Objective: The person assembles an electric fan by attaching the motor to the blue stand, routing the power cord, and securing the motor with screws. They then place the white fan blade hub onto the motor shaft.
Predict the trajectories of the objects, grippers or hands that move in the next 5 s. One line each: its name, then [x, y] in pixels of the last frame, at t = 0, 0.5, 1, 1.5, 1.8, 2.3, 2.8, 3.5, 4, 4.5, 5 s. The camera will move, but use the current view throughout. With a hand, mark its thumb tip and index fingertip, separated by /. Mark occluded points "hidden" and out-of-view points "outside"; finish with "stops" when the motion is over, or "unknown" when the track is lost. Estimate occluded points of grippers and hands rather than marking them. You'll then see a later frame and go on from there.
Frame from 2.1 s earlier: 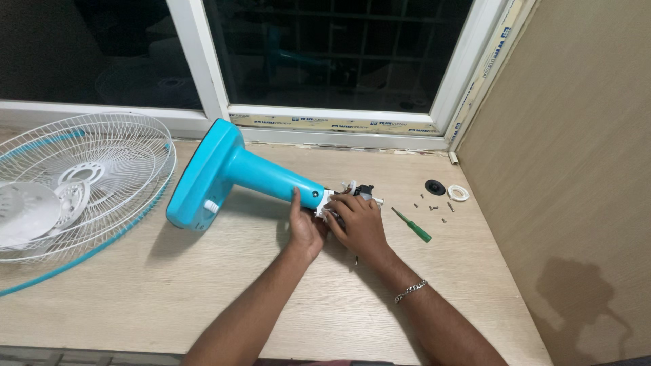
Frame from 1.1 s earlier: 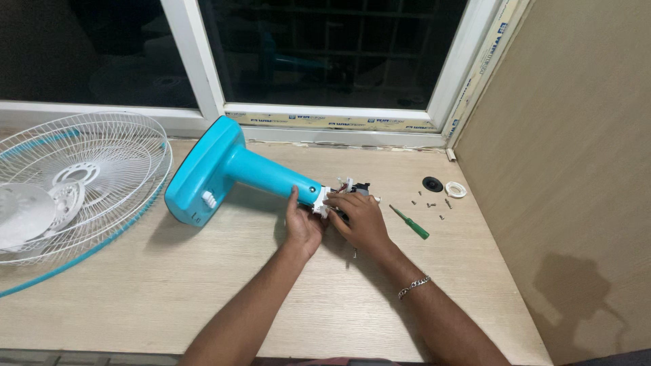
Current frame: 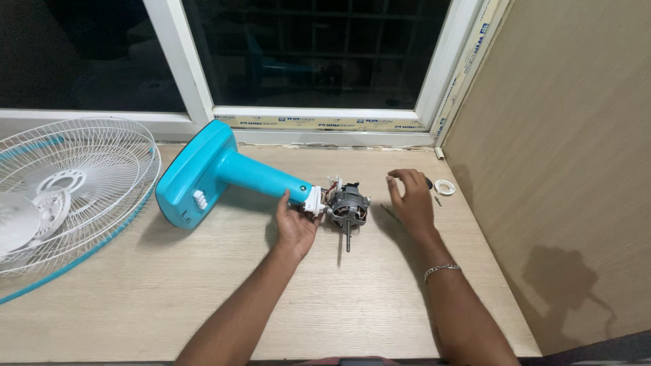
blue fan stand: [230, 170] [231, 170] [232, 171] [231, 170] [230, 169] [232, 167] [237, 154] [245, 158] [233, 172] [219, 186] [215, 180]
left hand: [287, 191]/[306, 192] [287, 192]/[307, 193] [289, 192]/[308, 194] [291, 190]/[306, 192] [288, 200]/[303, 194] [295, 205]/[300, 199] [294, 197]/[299, 190] [305, 190]/[304, 179] [300, 188]/[297, 180] [295, 197]/[279, 190] [294, 195]/[278, 185]
right hand: [388, 179]/[390, 176] [364, 208]/[362, 190] [357, 227]/[355, 203] [353, 254]/[344, 219] [346, 235]/[342, 227] [345, 205]/[341, 202] [356, 189]/[346, 197] [376, 180]/[365, 193] [369, 180]/[357, 191] [356, 173]/[349, 188] [350, 173]/[344, 182]

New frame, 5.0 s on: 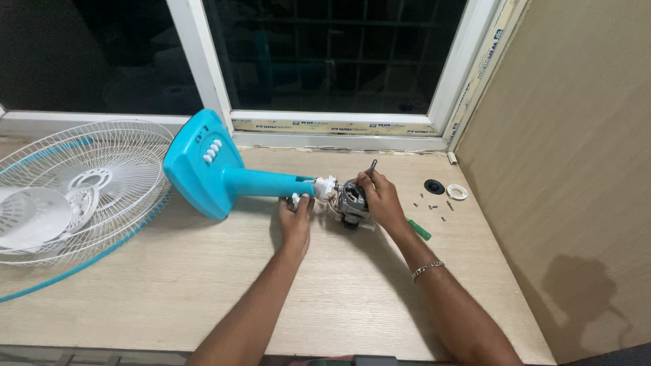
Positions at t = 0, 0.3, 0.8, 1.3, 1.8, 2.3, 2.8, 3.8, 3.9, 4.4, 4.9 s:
blue fan stand: [231, 180] [233, 175] [247, 167] [245, 171] [233, 193] [231, 196] [235, 196] [235, 190] [235, 190] [231, 196] [231, 196]
grey metal fan motor: [352, 203] [351, 203] [351, 214] [351, 213] [354, 217] [340, 213] stops
green screwdriver: [415, 227] [415, 227] [415, 227] [415, 227] [415, 227] [414, 226] [409, 206] [278, 186] [281, 184] [288, 188] [282, 181]
left hand: [306, 196]/[291, 186] [308, 199]/[286, 187] [305, 196]/[282, 190] [310, 195]/[294, 185] [309, 201]/[303, 195] [291, 196]/[294, 195] [297, 195]/[304, 196] [282, 195]/[300, 201] [283, 196]/[298, 201] stops
right hand: [362, 175]/[356, 184] [354, 197]/[351, 195] [369, 176]/[358, 187] [368, 174]/[363, 189] [364, 182]/[360, 198] [386, 203]/[401, 206] [406, 208]/[408, 208] [292, 195]/[301, 190] [292, 197]/[300, 192] [296, 207]/[308, 197] [294, 200]/[305, 191]

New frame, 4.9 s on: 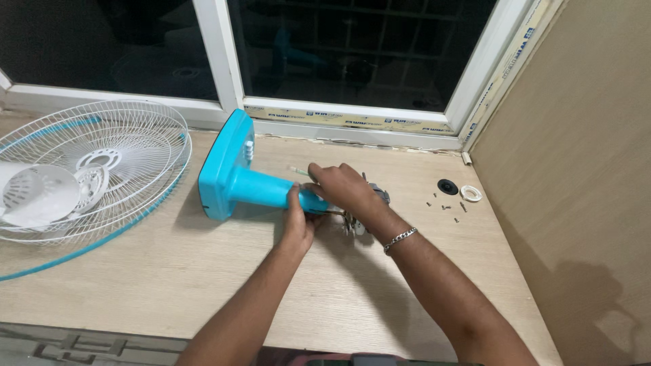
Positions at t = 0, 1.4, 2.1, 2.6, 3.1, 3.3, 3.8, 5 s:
green screwdriver: [307, 174] [315, 172] [330, 159] [343, 169] [347, 187] [345, 183] [338, 186] [334, 183]
right hand: [307, 191]/[318, 183] [307, 190]/[318, 180] [326, 166]/[330, 166] [353, 177]/[344, 168] [346, 195]/[342, 191] [342, 188]/[338, 186] [334, 194]/[332, 189] [334, 198]/[327, 170]

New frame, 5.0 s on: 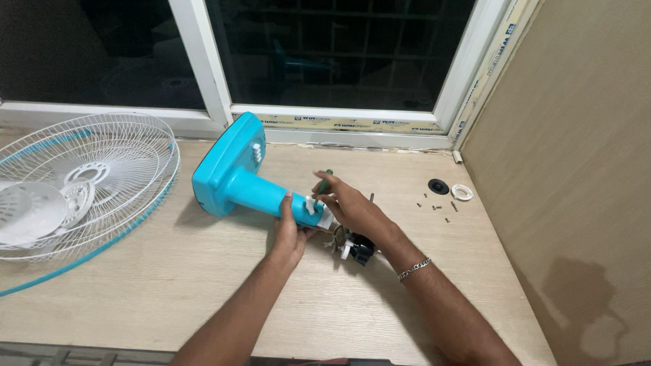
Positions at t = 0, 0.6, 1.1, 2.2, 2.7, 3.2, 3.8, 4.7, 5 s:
blue fan stand: [242, 186] [243, 185] [241, 182] [242, 177] [243, 174] [243, 173] stops
left hand: [287, 195]/[295, 199] [287, 194]/[297, 198] [288, 196]/[299, 198] [292, 196]/[298, 194] [294, 194]/[300, 192] [294, 193]/[306, 193] [294, 194]/[303, 192] [294, 194]/[307, 193] [295, 192]/[309, 193]
right hand: [322, 202]/[314, 175] [327, 197]/[317, 174] [322, 200]/[311, 188] [324, 228]/[317, 212] [329, 221]/[320, 213] stops

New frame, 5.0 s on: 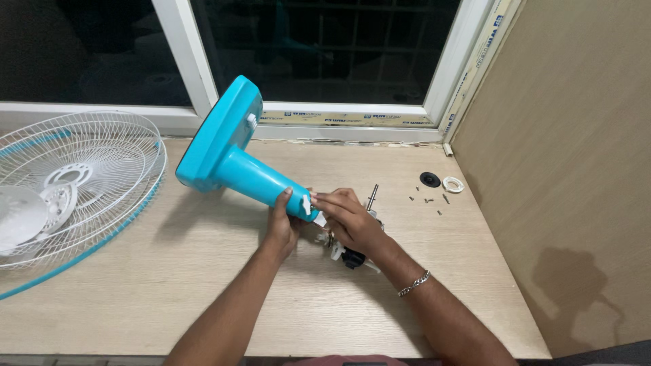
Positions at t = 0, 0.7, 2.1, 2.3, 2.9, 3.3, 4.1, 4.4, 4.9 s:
blue fan stand: [237, 167] [247, 155] [245, 157] [245, 158] [243, 165] [243, 172] [241, 173] stops
grey metal fan motor: [355, 251] [355, 251] [355, 251] [355, 251] [355, 251] [355, 251] [355, 251] [362, 224] [359, 225]
green screwdriver: hidden [318, 206] [316, 201] [317, 202] [399, 165] [408, 176] [430, 228] [430, 235] [430, 235]
left hand: [287, 188]/[302, 188] [290, 183]/[298, 181] [290, 184]/[295, 182] [290, 183]/[294, 182] [290, 184]/[296, 183] [287, 184]/[297, 187] [303, 189]/[292, 176] [332, 199]/[338, 183] [327, 210]/[324, 191]
right hand: [324, 218]/[313, 205] [326, 210]/[316, 193] [320, 210]/[314, 195] [325, 209]/[318, 189] [392, 161]/[386, 158] [402, 177]/[408, 162] [404, 213]/[416, 205] [368, 190]/[382, 191] [356, 195]/[353, 199]

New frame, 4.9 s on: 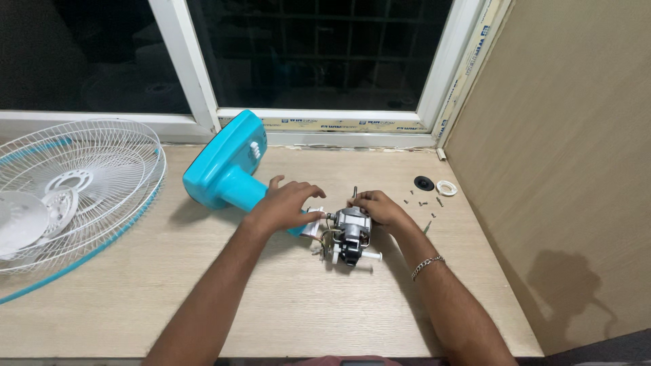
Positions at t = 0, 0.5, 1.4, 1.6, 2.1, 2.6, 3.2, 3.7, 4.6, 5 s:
blue fan stand: [236, 185] [213, 205] [214, 202] [216, 205] [218, 213] stops
grey metal fan motor: [353, 231] [344, 207] [330, 203] [331, 204] [330, 204] [330, 198] [329, 192] [325, 196] stops
left hand: [323, 217]/[320, 198] [292, 191]/[289, 185] [294, 215]/[293, 184] [295, 212]/[292, 188] [333, 228]/[325, 197] [342, 212]/[340, 188] [338, 203]/[333, 198] [343, 209]/[341, 201] [337, 211]/[338, 202] [338, 208]/[340, 198]
right hand: [352, 201]/[350, 206] [353, 179]/[351, 173] [338, 208]/[336, 202] [337, 208]/[335, 203] [340, 210]/[335, 203] [344, 209]/[338, 200] [341, 210]/[340, 199] [337, 232]/[352, 186] [340, 224]/[347, 184] [342, 221]/[348, 180]

